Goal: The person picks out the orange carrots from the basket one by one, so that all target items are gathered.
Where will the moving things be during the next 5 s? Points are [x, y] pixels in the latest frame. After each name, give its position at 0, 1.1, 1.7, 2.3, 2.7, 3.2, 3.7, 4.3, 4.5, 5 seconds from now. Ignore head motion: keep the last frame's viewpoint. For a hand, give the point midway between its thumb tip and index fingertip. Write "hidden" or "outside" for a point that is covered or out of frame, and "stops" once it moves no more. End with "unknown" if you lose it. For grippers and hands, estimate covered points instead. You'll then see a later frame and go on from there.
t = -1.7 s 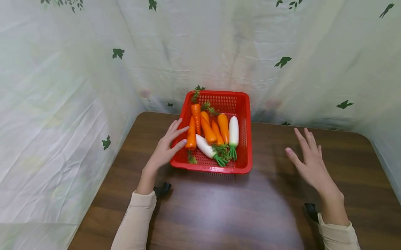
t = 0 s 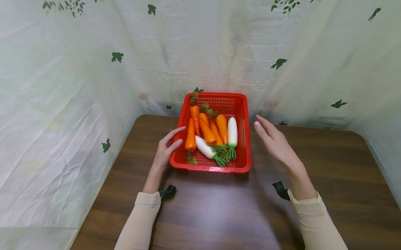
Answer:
orange carrot: [207, 133] [207, 133] [207, 133] [199, 135] [197, 135] [201, 128] [214, 120] [247, 127] [250, 130] [261, 132]
right hand: [249, 120] [214, 105] [201, 118] [194, 129] [190, 133] [196, 124] [209, 118] [242, 123] [246, 127] [256, 130]

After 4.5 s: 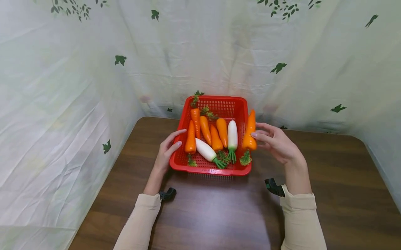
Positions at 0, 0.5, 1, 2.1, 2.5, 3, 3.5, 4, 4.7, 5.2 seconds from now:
orange carrot: [250, 132] [260, 134] [273, 139] [263, 152] [263, 154] [246, 159] stops
right hand: [246, 130] [256, 132] [270, 136] [263, 145] [266, 142] [270, 133] [258, 129] [247, 129] [218, 118] [197, 114]

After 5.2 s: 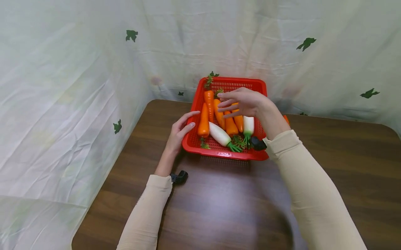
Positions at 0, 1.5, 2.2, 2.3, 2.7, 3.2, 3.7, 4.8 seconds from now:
orange carrot: [204, 122] [201, 119] [214, 109] [218, 107] [234, 111] [256, 114] [286, 112] [300, 132]
right hand: [213, 96] [194, 119] [206, 110] [212, 107] [230, 108] [254, 112] [283, 112] [298, 131]

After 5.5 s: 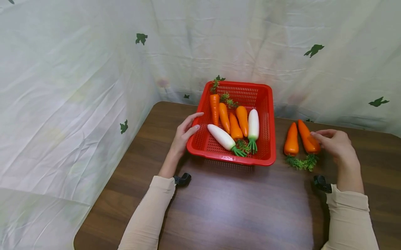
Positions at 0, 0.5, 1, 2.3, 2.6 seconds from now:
right hand: [309, 133] [307, 121] [292, 116] [248, 85] [235, 89]

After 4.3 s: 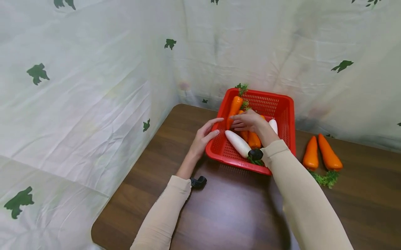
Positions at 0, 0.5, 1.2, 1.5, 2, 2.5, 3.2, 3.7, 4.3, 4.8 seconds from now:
orange carrot: [234, 110] [232, 108] [236, 106] [245, 106] [272, 119] [305, 122] [340, 140] [367, 148] [350, 158] [358, 160]
right hand: [226, 118] [223, 117] [227, 116] [236, 116] [260, 127] [289, 132] [321, 146] [346, 154] [342, 160] [348, 155]

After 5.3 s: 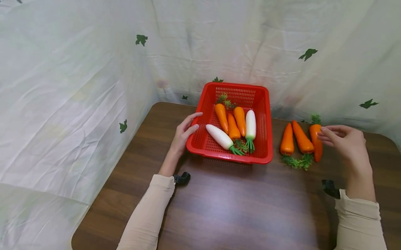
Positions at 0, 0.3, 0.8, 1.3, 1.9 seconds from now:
right hand: [313, 129] [301, 123] [286, 114] [258, 100] [239, 97]

